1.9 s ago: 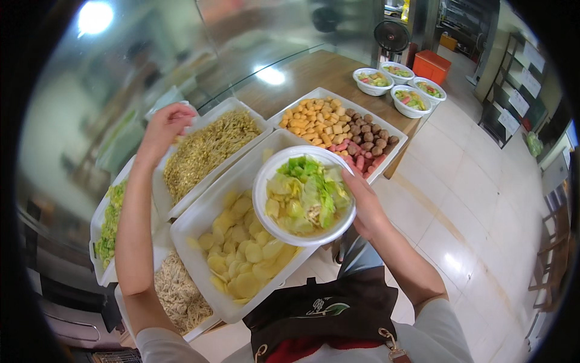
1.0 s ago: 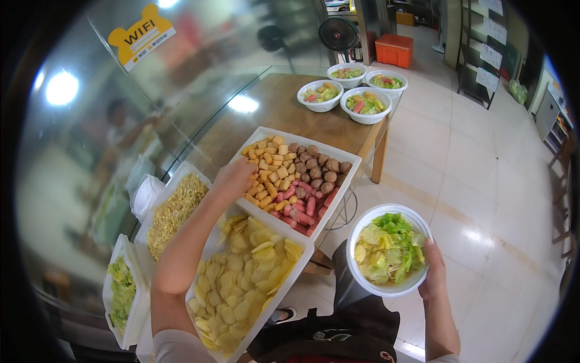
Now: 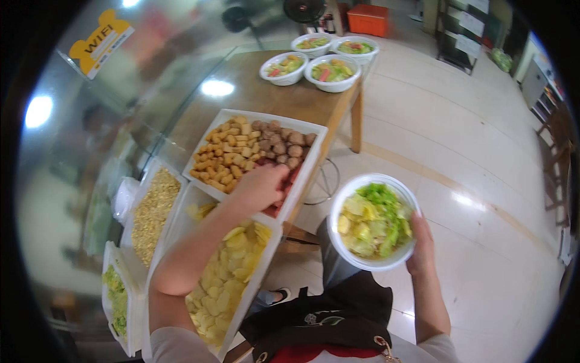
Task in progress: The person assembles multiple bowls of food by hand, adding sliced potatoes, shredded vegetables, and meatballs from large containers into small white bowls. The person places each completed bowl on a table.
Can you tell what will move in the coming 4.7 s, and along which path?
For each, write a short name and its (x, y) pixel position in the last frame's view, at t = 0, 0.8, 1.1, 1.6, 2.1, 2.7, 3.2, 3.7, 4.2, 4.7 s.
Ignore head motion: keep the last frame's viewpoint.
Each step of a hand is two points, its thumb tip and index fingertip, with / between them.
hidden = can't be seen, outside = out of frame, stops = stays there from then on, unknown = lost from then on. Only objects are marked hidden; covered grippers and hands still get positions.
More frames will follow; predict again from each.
white plastic bowl: (375, 222) (356, 210) (351, 200) (251, 83) (248, 91) (237, 94) stops
white plastic bowl: hidden hidden hidden hidden hidden (102, 218) (102, 218) (97, 221) (86, 261) (157, 187)
handful of tofu pieces and sausage: (270, 184) (280, 159) (348, 211) (245, 84) (242, 94) (231, 97) stops
left hand: (280, 188)/(283, 177) (299, 179)/(301, 171) (318, 190)/(320, 175) (150, 245)/(150, 243) (141, 273)/(141, 272) (205, 258)/(213, 253) (133, 197)/(134, 199) (124, 202)/(123, 203) (138, 236)/(132, 234) (174, 213)/(167, 207)
right hand: (416, 215)/(406, 205) (403, 195)/(393, 186) (397, 179)/(381, 175) (269, 73)/(269, 76) (263, 77)/(267, 82) (360, 125)/(351, 127) (403, 186)/(394, 187) (364, 184)/(355, 185) (162, 187)/(169, 192) (202, 158)/(203, 157)

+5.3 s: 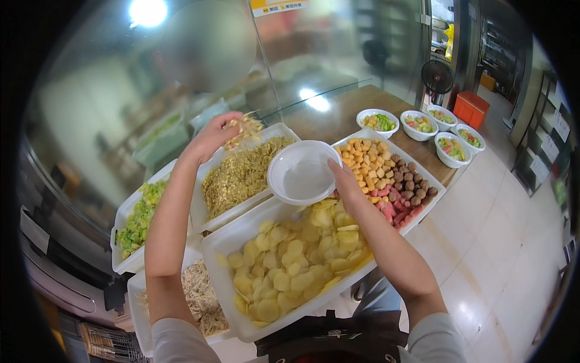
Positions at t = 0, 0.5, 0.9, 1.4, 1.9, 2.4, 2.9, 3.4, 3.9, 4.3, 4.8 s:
white plastic bowl: (304, 172) (295, 185) (286, 189) (286, 189) (293, 187) (312, 190) (300, 208) (287, 204) (279, 202) stops
handful of bean sprouts: (243, 130) (309, 187) (308, 189) (306, 186) (303, 182) (305, 181) (300, 201) (308, 196) (310, 198) (314, 200) (306, 205)
handful of potato slices with a lettuce leaf: hidden hidden hidden hidden (278, 250) (283, 230) (285, 184) (282, 192) (284, 194) (289, 196) (282, 200)
handful of chopped lettuce: hidden hidden hidden hidden hidden hidden hidden hidden hidden (171, 209) (230, 180)
left hand: (241, 131)/(246, 124) (254, 152)/(256, 145) (178, 218)/(164, 213) (167, 223)/(165, 207) (278, 251)/(272, 228) (292, 237)/(292, 227) (290, 198)/(294, 175) (238, 179)/(239, 171) (157, 221)/(149, 218) (171, 216)/(167, 203) (235, 171)/(237, 163)
right hand: (329, 161)/(324, 160) (329, 162)/(320, 164) (328, 161)/(321, 165) (328, 159)/(318, 164) (326, 156)/(317, 162) (324, 156)/(315, 164) (314, 165)/(304, 176) (316, 167)/(308, 174) (317, 166)/(310, 171) (320, 168)/(313, 172) (316, 171)/(310, 174)

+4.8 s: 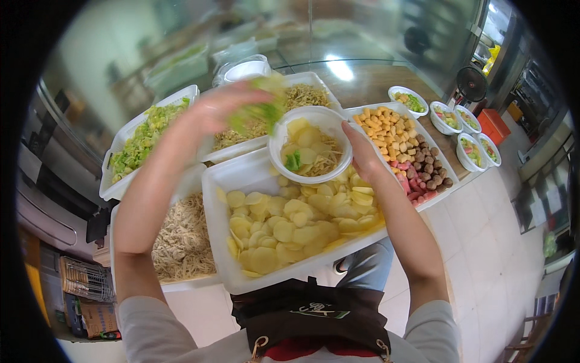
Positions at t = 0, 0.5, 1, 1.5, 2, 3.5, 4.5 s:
white plastic bowl: (311, 144) (308, 144) (312, 140) (317, 144) (312, 146) (300, 160) (302, 157)
handful of chopped lettuce: (258, 107) (321, 155) (314, 143) (319, 146) (315, 148) (311, 161) (313, 159)
handful of pale shredded mushrooms: hidden hidden hidden (181, 247) (130, 220) (284, 170) (286, 167)
left hand: (269, 98)/(268, 93) (325, 148)/(331, 140) (228, 106)/(238, 110) (183, 254)/(185, 242) (121, 214)/(121, 204) (282, 149)/(288, 143) (202, 204)/(202, 203)
right hand: (345, 125)/(336, 128) (346, 120)/(329, 131) (348, 119)/(331, 126) (349, 122)/(340, 126) (346, 122)/(335, 125) (330, 129)/(315, 135) (335, 127)/(322, 133)

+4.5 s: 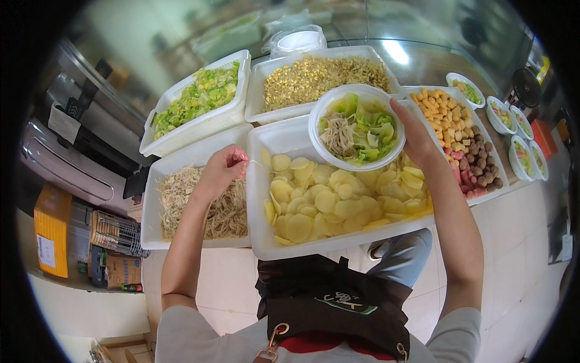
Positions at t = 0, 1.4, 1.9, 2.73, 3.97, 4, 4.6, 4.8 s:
white plastic bowl: (357, 127) (356, 123) (363, 119) (367, 123) (469, 129) (473, 144) (485, 259) (479, 276)
handful of chopped lettuce: (368, 132) (367, 127) (374, 123) (378, 128) (478, 140) (481, 153) (485, 267) (478, 284)
handful of pale shredded mushrooms: (339, 135) (334, 128) (343, 124) (349, 129) (452, 117) (457, 130) (481, 245) (478, 263)
left hand: (246, 164)/(246, 163) (194, 183)/(198, 172) (250, 164)/(245, 163) (238, 146)/(239, 140) (254, 102)/(259, 92) (269, 98)/(274, 88) (443, 142)/(447, 138) (454, 141)/(453, 136)
right hand: (393, 100)/(380, 106) (391, 98)/(378, 104) (400, 96)/(386, 102) (402, 99)/(390, 105) (510, 141)/(494, 135) (515, 151)/(500, 145) (506, 278)/(496, 267) (494, 297)/(487, 286)

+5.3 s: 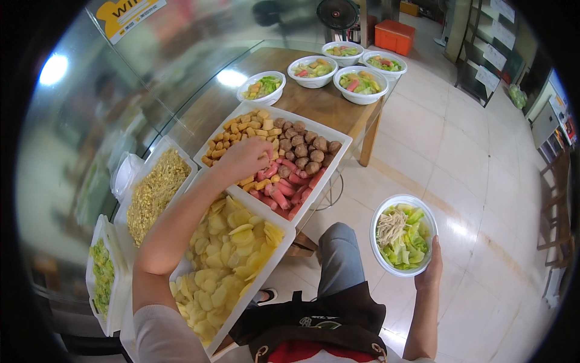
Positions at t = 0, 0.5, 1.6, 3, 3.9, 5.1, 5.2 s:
white plastic bowl: (404, 235) (401, 234) (374, 191) (311, 102) stops
handful of chopped lettuce: (411, 240) (409, 240) (388, 207) (320, 102) stops
handful of pale shredded mushrooms: (391, 228) (387, 226) (351, 186) (301, 101) stops
handful of tofu pieces and sausage: (266, 158) (282, 187) (385, 193) (313, 104) stops
left hand: (269, 164)/(266, 156) (279, 190)/(284, 185) (248, 196)/(254, 190) (185, 226)/(186, 228) (184, 277)/(180, 280) stops
right hand: (438, 238)/(422, 231) (436, 236)/(420, 230) (423, 174)/(398, 172) (295, 155)/(291, 141) (295, 147)/(296, 138) (298, 145)/(297, 137) (299, 144)/(298, 136)

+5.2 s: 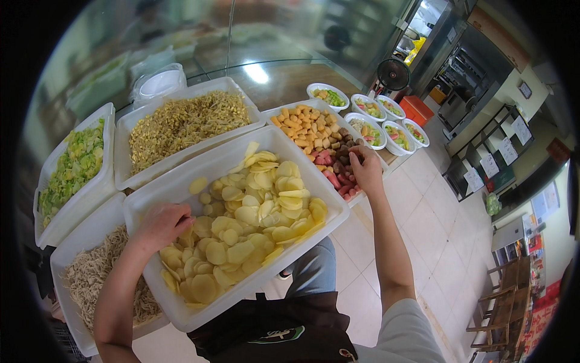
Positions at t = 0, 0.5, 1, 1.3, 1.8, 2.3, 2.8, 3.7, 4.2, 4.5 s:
white plastic bowl: (161, 84) (161, 84) (161, 84) (165, 82) (164, 81) (163, 76) (275, 123) (277, 120) (249, 135) (262, 124)
handful of bean sprouts: hidden hidden hidden hidden hidden hidden hidden (196, 108) (250, 147) (259, 135)
left hand: (191, 222)/(182, 221) (180, 173)/(173, 173) (144, 96)/(145, 98) (149, 99)/(151, 99) (154, 100)/(160, 94) (147, 80)/(151, 73) (250, 139)/(265, 130) (190, 118)/(199, 107) (243, 116)/(253, 109) (195, 134)/(197, 129)
right hand: (353, 155)/(353, 149) (353, 155)/(352, 152) (355, 160)/(355, 158) (355, 160)/(355, 158) (355, 160)/(355, 158) (354, 158)/(354, 156) (316, 109)/(292, 116) (307, 112)/(305, 110) (283, 116)/(273, 120) (301, 111)/(290, 112)

